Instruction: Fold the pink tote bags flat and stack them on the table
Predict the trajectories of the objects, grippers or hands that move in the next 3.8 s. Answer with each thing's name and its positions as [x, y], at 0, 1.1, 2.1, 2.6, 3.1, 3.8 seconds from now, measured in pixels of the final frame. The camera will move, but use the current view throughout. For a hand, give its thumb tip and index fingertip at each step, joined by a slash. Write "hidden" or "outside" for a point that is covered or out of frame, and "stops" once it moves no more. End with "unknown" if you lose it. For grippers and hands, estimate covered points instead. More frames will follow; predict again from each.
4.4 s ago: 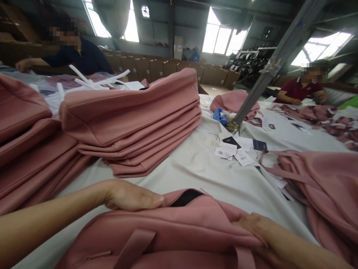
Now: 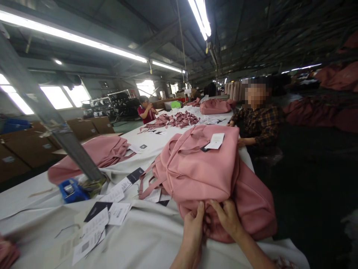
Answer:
left hand: [200, 200]/[205, 218] [200, 209]/[205, 229] [201, 217]/[206, 228] [197, 215]/[202, 225] [194, 211]/[202, 227] [189, 216]/[191, 225]
right hand: [211, 200]/[210, 207] [211, 204]/[210, 214] [219, 226]/[211, 225] [203, 218]/[202, 228] [202, 234]/[198, 219] [195, 211]/[197, 232]

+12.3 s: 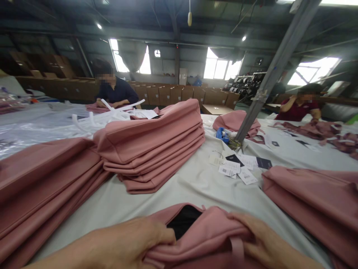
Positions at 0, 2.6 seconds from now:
left hand: outside/[163, 266] [168, 243]/[173, 250]
right hand: [239, 236]/[228, 215] [229, 253]/[224, 253]

